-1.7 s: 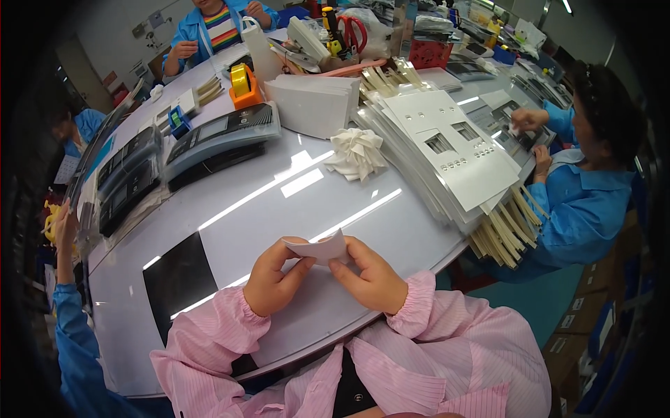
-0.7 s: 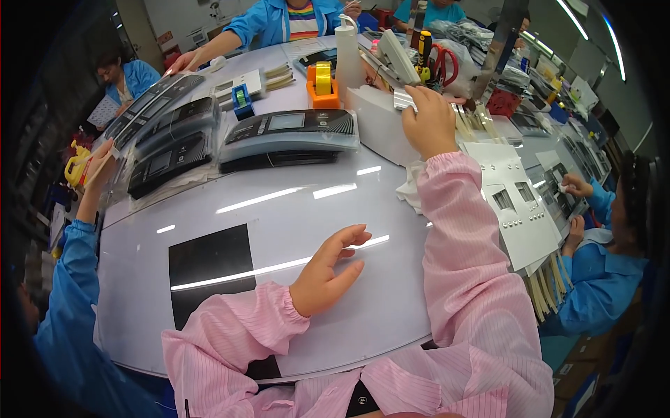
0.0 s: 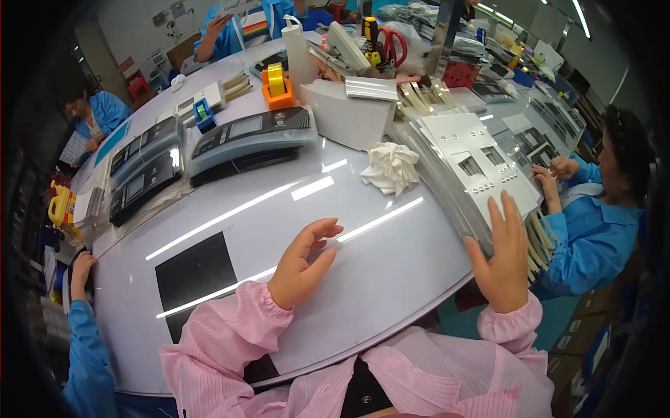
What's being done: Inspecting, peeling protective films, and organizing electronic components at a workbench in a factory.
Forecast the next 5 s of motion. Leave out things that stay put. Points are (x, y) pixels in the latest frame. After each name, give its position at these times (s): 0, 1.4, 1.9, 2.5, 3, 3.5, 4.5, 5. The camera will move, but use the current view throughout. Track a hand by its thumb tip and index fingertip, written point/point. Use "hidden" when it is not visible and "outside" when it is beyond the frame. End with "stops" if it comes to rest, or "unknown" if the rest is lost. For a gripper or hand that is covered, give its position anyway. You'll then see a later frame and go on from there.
black panel with window: (251, 126) (242, 131) (219, 145) (296, 277) (258, 284) (257, 284) (303, 283) (331, 281)
bundle of black double-panel sheets: (111, 142) (111, 142) (111, 142) (111, 142) (111, 142) (111, 142) (115, 307) (153, 283)
left hand: (331, 253)/(334, 221) (313, 271)/(320, 247) (285, 268)/(295, 254) (257, 296)/(234, 252) (258, 304)/(232, 268) (254, 303)/(231, 269) (252, 298)/(249, 271) (255, 296)/(238, 267)
right hand: (471, 241)/(491, 199) (290, 140)/(285, 131) (294, 134)/(296, 133) (314, 234)/(301, 215) (247, 263)/(238, 256) (246, 262)/(238, 255) (108, 264)/(113, 274) (197, 224)/(185, 230)

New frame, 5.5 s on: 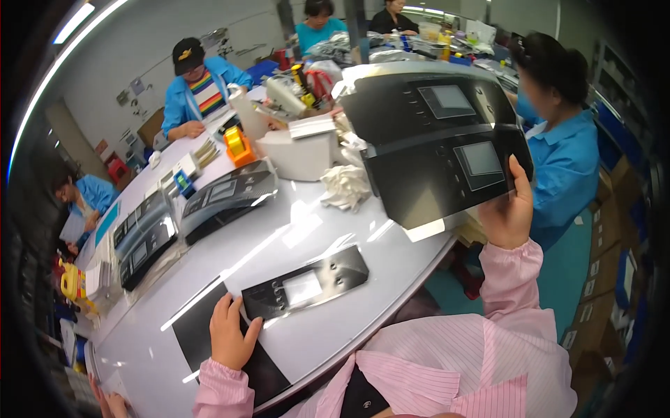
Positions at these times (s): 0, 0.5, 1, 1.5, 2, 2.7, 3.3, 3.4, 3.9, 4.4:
bundle of black double-panel sheets: (440, 141) (474, 163) (468, 173) (467, 176) (465, 176) (441, 154) (442, 161) (441, 159) (512, 78) hidden
left hand: (257, 323)/(238, 300) (232, 313)/(226, 298) (214, 309)/(213, 299) (214, 308)/(214, 299) (215, 307)/(213, 299) (217, 309)/(215, 299) (217, 308)/(216, 299) (217, 310)/(215, 300) (227, 313)/(220, 296) (247, 314)/(237, 292)
right hand: (514, 161)/(498, 148) (519, 182)/(511, 179) (512, 186)/(503, 184) (507, 189)/(498, 188) (507, 188)/(497, 187) (488, 152)/(481, 150) (489, 154)/(478, 156) (495, 151)/(479, 155) (547, 148)/(523, 134) (286, 287)/(266, 274)

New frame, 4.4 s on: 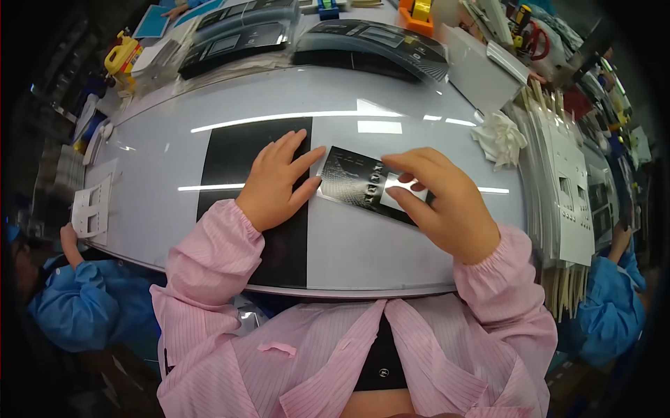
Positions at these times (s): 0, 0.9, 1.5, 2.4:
black panel with window: (387, 190) (377, 200) (377, 206) (378, 208)
left hand: (311, 179)/(318, 148) (314, 192)/(325, 160) (313, 192)/(323, 163) (314, 193)/(325, 167)
right hand: (399, 192)/(390, 161) (341, 157)/(339, 149) (344, 167)/(344, 159) (343, 160)/(340, 153)

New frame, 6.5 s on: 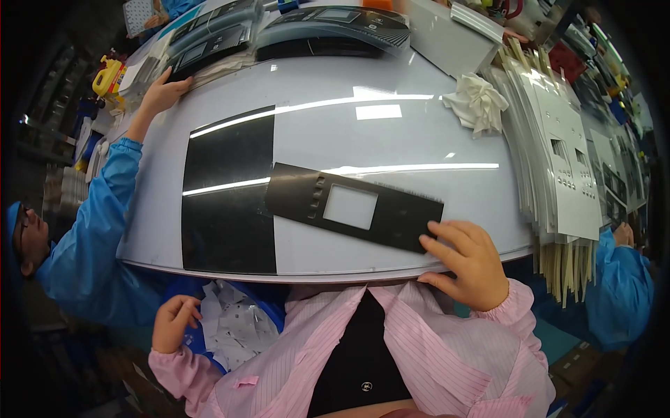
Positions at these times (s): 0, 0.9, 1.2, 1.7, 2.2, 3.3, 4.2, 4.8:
black panel with window: (354, 207) (412, 146) (287, 90) (300, 30) outside hidden (337, 169) (338, 186)
left hand: (149, 226)/(154, 228) (421, 194)/(412, 134) unknown
right hand: (422, 273)/(422, 235) (491, 173)/(542, 129) (503, 74)/outside unknown

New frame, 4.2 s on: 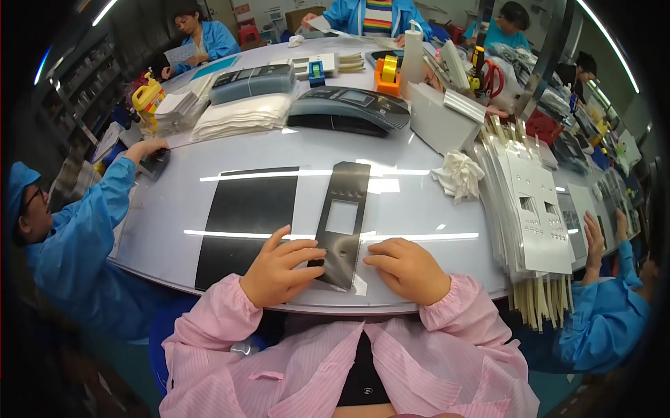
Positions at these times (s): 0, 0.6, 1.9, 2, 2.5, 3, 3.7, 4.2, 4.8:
white film backing sheet: hidden hidden (322, 193) (323, 194) (331, 210) (311, 204) (230, 240) (307, 311) (325, 305)
clear protective film: hidden hidden hidden hidden hidden hidden (371, 207) (351, 216) (346, 217)
left hand: (309, 275)/(320, 270) (322, 302)/(319, 276) (314, 185)/(321, 167) (314, 185)/(321, 168) (285, 165)/(326, 175) (298, 171)/(315, 179) (255, 195)/(260, 210) (317, 276)/(306, 278) (327, 274)/(316, 272)
right hand: (381, 265)/(370, 255) (460, 114)/(463, 116) (335, 165)/(331, 152) (337, 164)/(332, 152) (337, 172)/(329, 165) (333, 196)/(311, 192) (379, 189)/(374, 183) (369, 192)/(364, 187) (354, 207)/(346, 193)

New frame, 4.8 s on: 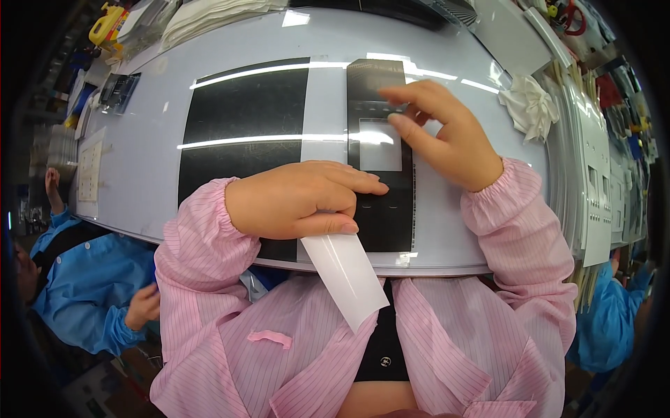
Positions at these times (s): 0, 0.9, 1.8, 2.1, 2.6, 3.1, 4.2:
black panel with window: (380, 154) (377, 147) (379, 142) (379, 146) (373, 144) (263, 147) hidden
clear protective film: (380, 139) (377, 139) (378, 135) (380, 139) (373, 140) (267, 125) hidden
left hand: (350, 231)/(332, 223) (200, 298)/(195, 300) unknown
right hand: (396, 125)/(380, 101) (393, 99)/(390, 69) (400, 98)/(398, 66) (398, 99)/(395, 67) (400, 91)/(400, 59) (456, 31)/(470, 6) (472, 27)/outside

